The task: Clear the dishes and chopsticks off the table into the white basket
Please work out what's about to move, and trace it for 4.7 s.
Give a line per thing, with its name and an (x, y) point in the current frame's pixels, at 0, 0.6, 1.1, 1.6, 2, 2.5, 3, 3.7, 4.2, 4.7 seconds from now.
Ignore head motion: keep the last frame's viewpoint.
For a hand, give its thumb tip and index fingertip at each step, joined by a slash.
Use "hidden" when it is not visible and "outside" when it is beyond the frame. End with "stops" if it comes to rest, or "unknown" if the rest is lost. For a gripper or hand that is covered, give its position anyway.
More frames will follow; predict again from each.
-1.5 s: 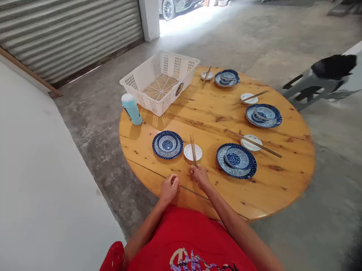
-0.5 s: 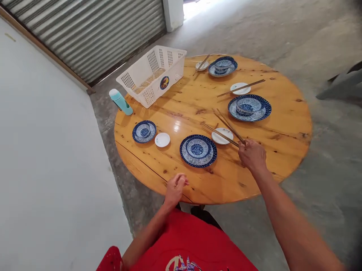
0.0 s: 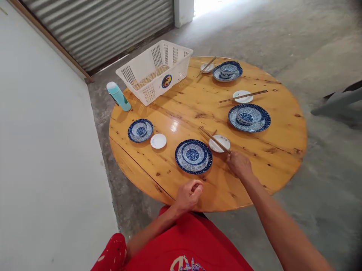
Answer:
brown wooden chopsticks: (216, 142) (227, 137) (358, 170) outside (350, 116) (334, 97) (281, 90) (255, 89) (275, 67) (282, 39)
brown wooden chopsticks: (215, 142) (221, 139) (346, 171) outside (352, 118) hidden hidden hidden hidden hidden
brown wooden chopsticks: (244, 96) (244, 96) (244, 96) (244, 96) (244, 96) (244, 96) (244, 96) (251, 96) hidden hidden
left hand: (201, 187)/(203, 188) (224, 166)/(226, 167) (355, 152)/(341, 157) outside (343, 101)/(338, 107) (333, 84)/(325, 90) (332, 77)/(313, 85) (285, 87)/(280, 89) (277, 59)/(272, 67) (282, 29)/(275, 41)
right hand: (228, 154)/(228, 156) (230, 153)/(230, 160) outside/(343, 192) outside outside/(348, 136) (351, 100)/(343, 114) (297, 92)/(301, 94) (275, 91)/(276, 94) (290, 71)/(287, 75) (298, 37)/(297, 46)

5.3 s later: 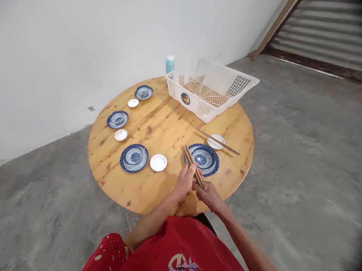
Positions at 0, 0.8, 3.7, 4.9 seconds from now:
brown wooden chopsticks: (193, 167) (219, 140) (222, 143) (240, 137)
left hand: (195, 164)/(199, 167) (206, 162)/(207, 164) (234, 131)/(226, 137) (228, 110)/(226, 109)
right hand: (192, 183)/(196, 191) (228, 151)/(233, 153) (230, 154)/(233, 158) (257, 149)/(254, 151)

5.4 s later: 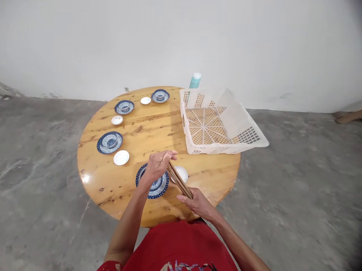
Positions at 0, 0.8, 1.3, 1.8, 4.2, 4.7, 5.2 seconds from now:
brown wooden chopsticks: (179, 181) (211, 145) (227, 127) (225, 130) hidden hidden hidden
left hand: (171, 152)/(178, 157) (135, 200)/(138, 198) (151, 199)/(150, 200) (158, 198)/(156, 198) outside/(135, 268) outside (21, 269)/(36, 261)

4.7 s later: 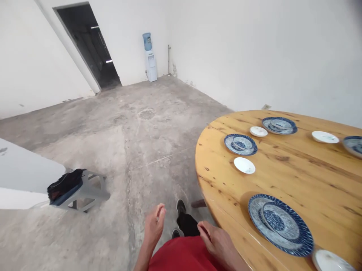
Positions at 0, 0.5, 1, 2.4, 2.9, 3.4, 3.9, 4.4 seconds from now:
left hand: (163, 208)/(166, 208) (160, 156)/(160, 159) (176, 137)/(177, 140) (217, 99)/(217, 103) (244, 102)/(243, 106) (268, 98)/(266, 102) (270, 101)/(267, 104) (299, 104)/(295, 108)
right hand: (200, 226)/(198, 232) (183, 165)/(181, 169) (195, 147)/(192, 150) (219, 108)/(215, 111) (236, 104)/(232, 108) (260, 95)/(251, 103) (268, 98)/(259, 104) (277, 108)/(269, 114)

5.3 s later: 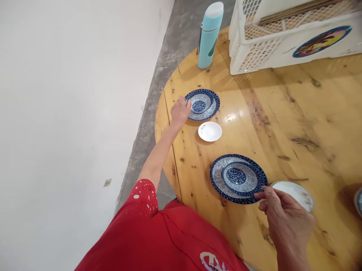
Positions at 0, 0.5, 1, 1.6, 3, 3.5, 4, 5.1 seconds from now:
blue patterned bowl: (200, 104) (200, 104) (236, 136) (245, 174) (266, 209) outside hidden outside
left hand: (189, 100)/(186, 102) (190, 103)/(191, 106) (217, 127)/(214, 133) (232, 164)/(231, 166) (246, 196)/(244, 189) outside outside outside
right hand: (265, 187)/(260, 190) (258, 183)/(255, 185) (279, 181)/(269, 182) (261, 185)/(261, 185) (286, 225)/(278, 231) outside unknown

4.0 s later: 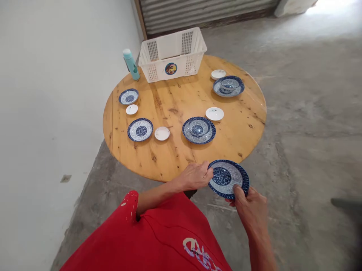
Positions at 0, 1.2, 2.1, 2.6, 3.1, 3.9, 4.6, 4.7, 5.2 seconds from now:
blue patterned bowl: (226, 178) (201, 127) (200, 129) (250, 122) (321, 103) (248, 70) (235, 82) stops
left hand: (211, 171)/(208, 172) (193, 130)/(188, 128) (191, 129)/(189, 131) (240, 119)/(235, 122) (314, 99)/(302, 106) (245, 72)/(240, 78) (234, 83)/(228, 88) stops

